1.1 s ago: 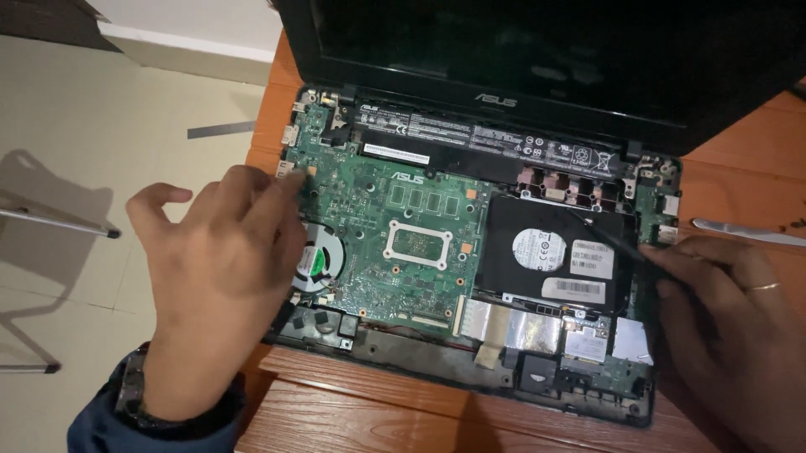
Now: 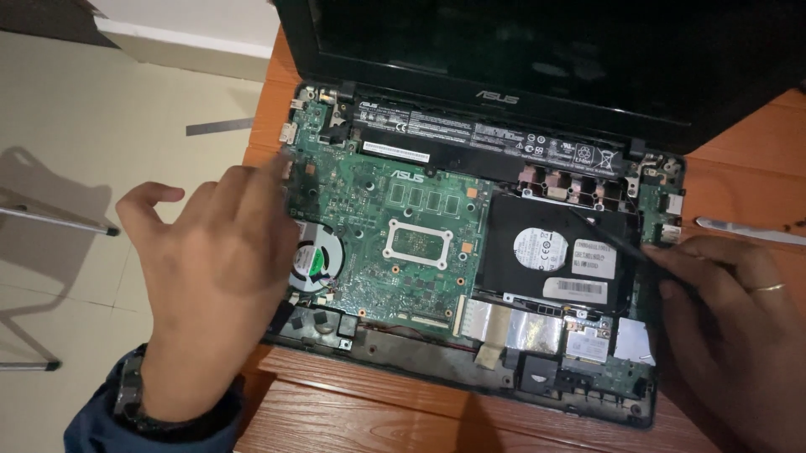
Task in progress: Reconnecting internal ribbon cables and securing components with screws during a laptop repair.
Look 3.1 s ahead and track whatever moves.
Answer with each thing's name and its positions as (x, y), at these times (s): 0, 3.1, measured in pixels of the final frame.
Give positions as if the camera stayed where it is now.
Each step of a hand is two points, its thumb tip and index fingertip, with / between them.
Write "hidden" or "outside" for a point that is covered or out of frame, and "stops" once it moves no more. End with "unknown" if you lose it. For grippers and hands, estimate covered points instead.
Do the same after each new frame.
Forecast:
black precision screwdriver with blue cap: (630, 244) (649, 264)
right hand: (671, 282)/(656, 243) (686, 287)/(670, 262)

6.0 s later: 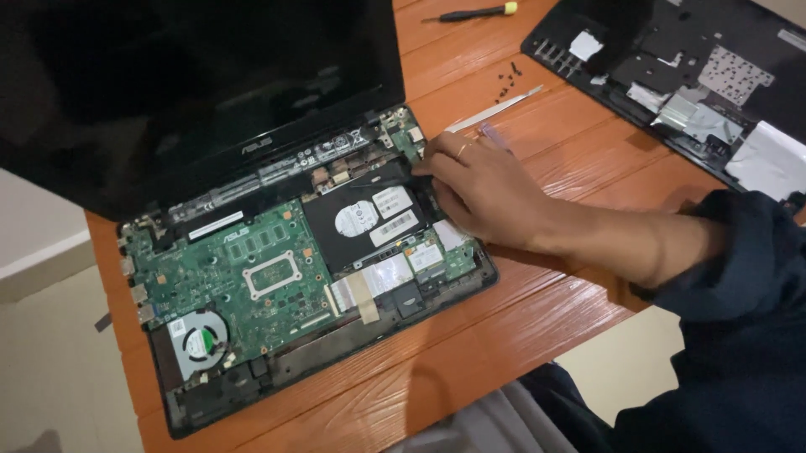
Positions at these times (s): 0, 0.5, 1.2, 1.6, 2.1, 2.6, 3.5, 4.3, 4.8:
black precision screwdriver with blue cap: (408, 174) (412, 163) (435, 119) (425, 138) (414, 156) (420, 148) (443, 124) (452, 113) (451, 119)
right hand: (441, 175)/(418, 171) (441, 163)/(417, 151) (470, 129)/(441, 111) (475, 147)/(426, 133) (443, 159)/(416, 150) (454, 149)/(430, 145) (468, 121)/(453, 109) (465, 114)/(458, 101) (468, 112)/(450, 106)

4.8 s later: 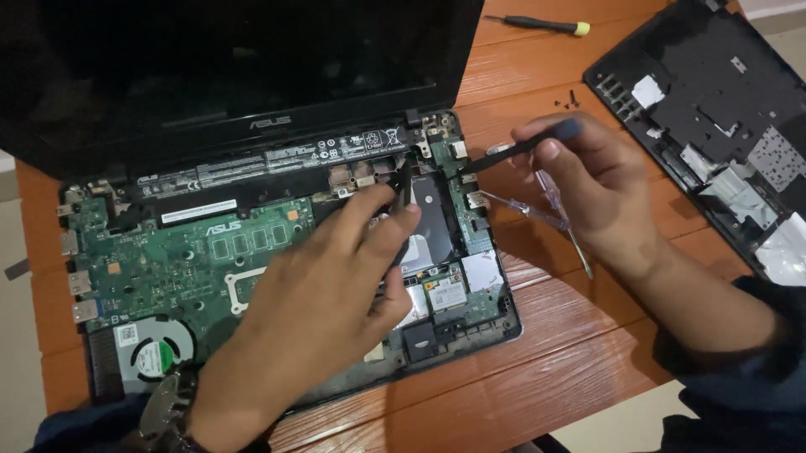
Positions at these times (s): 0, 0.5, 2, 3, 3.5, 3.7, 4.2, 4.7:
black precision screwdriver with blue cap: (519, 147) (551, 122) (440, 128) (425, 146) (430, 138) (426, 135) (422, 145) (422, 136)
left hand: (395, 277)/(411, 210) (380, 277)/(437, 246) (393, 291)/(438, 244) (401, 254)/(429, 219) (378, 220)/(403, 194) (374, 227)/(408, 198) (379, 226)/(411, 196) (390, 175)/(407, 183)
right hand: (543, 145)/(520, 133) (581, 116)/(561, 105) (458, 121)/(457, 84) (438, 133)/(411, 134) (447, 136)/(434, 128) (434, 146)/(427, 124) (446, 142)/(435, 152) (426, 156)/(422, 108)

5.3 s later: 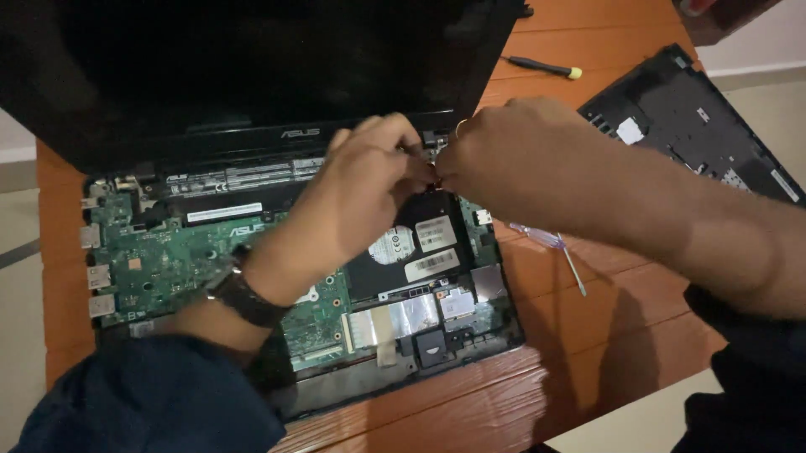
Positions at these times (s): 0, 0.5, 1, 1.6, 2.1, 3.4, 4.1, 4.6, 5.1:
black precision screwdriver with blue cap: hidden hidden hidden hidden hidden (475, 142) (463, 147) (453, 152) (452, 142)
left hand: (422, 186)/(431, 192) (403, 263)/(410, 244) (414, 210)/(403, 184) (397, 249)/(378, 276) (390, 167)/(431, 155) (394, 187)/(429, 191) (413, 178)/(411, 183) (420, 199)/(420, 156) (379, 238)/(409, 209)
right hand: (463, 178)/(480, 186) (483, 174)/(468, 200) (449, 188)/(454, 195) (422, 189)/(432, 193) (424, 175)/(434, 191) (452, 192)/(449, 187) (439, 164)/(397, 168) (458, 155)/(443, 146) (435, 175)/(400, 147)

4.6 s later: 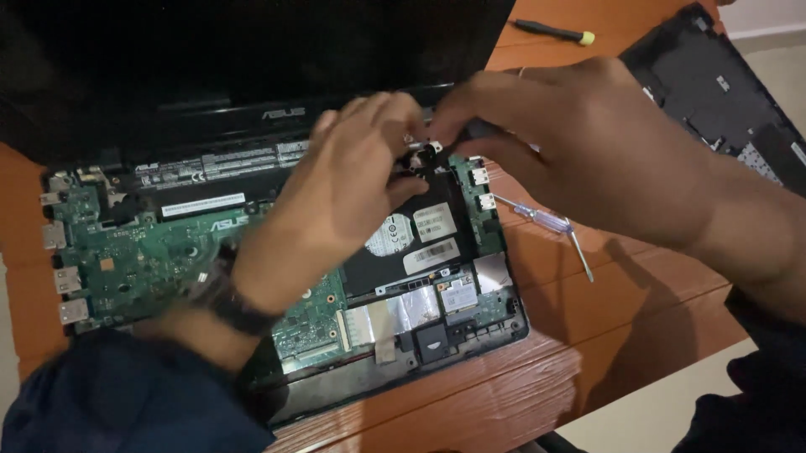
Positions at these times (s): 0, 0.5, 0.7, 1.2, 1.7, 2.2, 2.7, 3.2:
black precision screwdriver with blue cap: (458, 138) (458, 128) (458, 123) (456, 121) (453, 120) (456, 144) (452, 140) hidden
left hand: (421, 187)/(421, 140) (377, 230)/(409, 198) (416, 219)/(406, 209) (395, 198)/(389, 222) (414, 185)/(408, 168) (415, 183)/(408, 160) (406, 171)/(405, 153) (416, 167)/(417, 183)
right hand: (464, 141)/(447, 131) (440, 167)/(399, 135) (449, 131)/(456, 81) (449, 153)/(413, 110) (459, 119)/(446, 83) (460, 122)/(456, 120) (441, 154)/(456, 123) (521, 162)/(479, 168)

